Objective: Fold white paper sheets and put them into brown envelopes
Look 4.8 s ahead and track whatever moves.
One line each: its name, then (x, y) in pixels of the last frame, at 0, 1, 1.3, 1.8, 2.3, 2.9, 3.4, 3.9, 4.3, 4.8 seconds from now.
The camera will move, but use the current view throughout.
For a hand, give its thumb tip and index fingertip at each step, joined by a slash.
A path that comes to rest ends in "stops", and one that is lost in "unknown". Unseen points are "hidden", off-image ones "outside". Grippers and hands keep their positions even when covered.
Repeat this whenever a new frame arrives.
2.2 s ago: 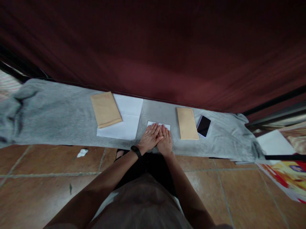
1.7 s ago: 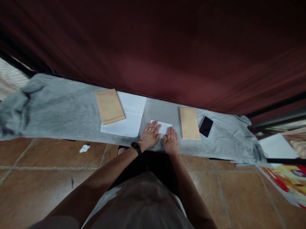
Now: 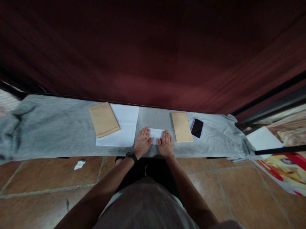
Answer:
left hand: (151, 139)/(149, 130) (152, 141)/(151, 132) (155, 149)/(157, 140) (154, 150)/(152, 139) (156, 141)/(155, 132) (152, 140)/(154, 132) (151, 140)/(149, 131) (153, 136)/(153, 129) (153, 134)/(153, 130) (150, 131)/(151, 129)
right hand: (159, 140)/(164, 132) (157, 147)/(162, 138) (157, 148)/(162, 139) (159, 149)/(164, 140) (159, 148)/(164, 140) (154, 139)/(156, 131) (159, 142)/(164, 133) stops

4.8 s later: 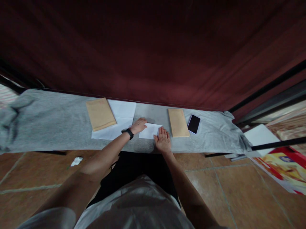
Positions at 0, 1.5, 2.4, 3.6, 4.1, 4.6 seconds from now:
left hand: (146, 126)/(147, 124) (144, 139)/(143, 141) (143, 135)/(143, 134) (151, 130)/(152, 123) (147, 136)/(146, 127) (148, 145)/(152, 138)
right hand: (156, 136)/(160, 128) (156, 134)/(154, 133) (149, 144)/(149, 135) (149, 145)/(149, 136) (151, 146)/(152, 137) (153, 136)/(152, 131)

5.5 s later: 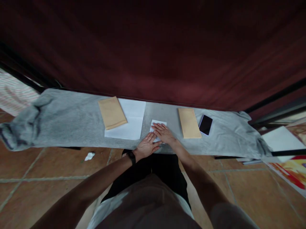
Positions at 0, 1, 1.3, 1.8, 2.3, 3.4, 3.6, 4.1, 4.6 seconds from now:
left hand: (159, 148)/(162, 142) (159, 149)/(165, 142) (159, 149)/(165, 143) (159, 149)/(165, 143) (159, 149)/(162, 145) (159, 151)/(161, 140) (159, 149)/(160, 138) (160, 138)/(163, 132) (164, 132)/(165, 124)
right hand: (155, 132)/(151, 128) (162, 133)/(161, 126) (160, 131)/(158, 124) (152, 128)/(150, 123) (156, 135)/(154, 129) (160, 150)/(160, 139) stops

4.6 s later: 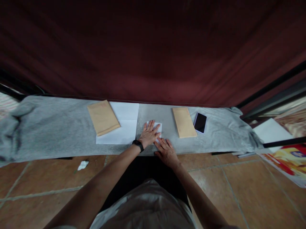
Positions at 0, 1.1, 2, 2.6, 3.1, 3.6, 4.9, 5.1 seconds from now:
folded white paper: (154, 132) (154, 133) (153, 133) (153, 134) (155, 121) (154, 131) stops
left hand: (160, 134)/(159, 125) (154, 128)/(150, 120) (156, 146)/(158, 138) (156, 146)/(156, 135) (146, 142)/(142, 131) (157, 139)/(160, 134) (159, 137)/(161, 130) (158, 142)/(159, 134)
right hand: (156, 153)/(155, 143) (158, 153)/(157, 143) (159, 133)/(158, 127) (159, 126)/(157, 123) (163, 125)/(159, 124) (162, 142)/(156, 140) stops

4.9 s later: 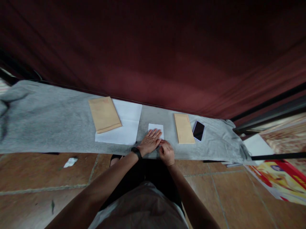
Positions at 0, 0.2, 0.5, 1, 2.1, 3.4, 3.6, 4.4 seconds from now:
left hand: (160, 140)/(162, 134) (159, 145)/(160, 137) (157, 154)/(159, 143) (156, 155)/(160, 147) (157, 157)/(161, 148) (156, 150)/(159, 141) (158, 146)/(161, 139) (162, 135)/(164, 127)
right hand: (162, 148)/(157, 144) (161, 148)/(157, 144) (162, 148)/(157, 144) (159, 141)/(155, 136) (151, 133)/(148, 129) (160, 154)/(158, 144) stops

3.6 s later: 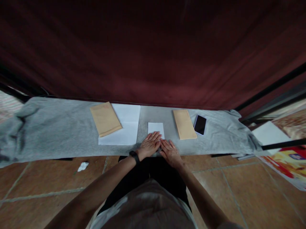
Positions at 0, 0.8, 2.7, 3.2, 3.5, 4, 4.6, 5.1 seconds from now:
left hand: (159, 143)/(161, 137) (162, 133)/(163, 125) (152, 139)/(152, 136) (154, 140)/(153, 138) (150, 134)/(151, 134) (149, 137)/(147, 133) (154, 139)/(155, 132) (156, 140)/(153, 131)
right hand: (161, 153)/(158, 143) (160, 152)/(158, 144) (161, 152)/(159, 143) (159, 148)/(159, 140) (165, 139)/(161, 136) (165, 138)/(165, 138) (165, 142)/(168, 134) (165, 142)/(168, 135)

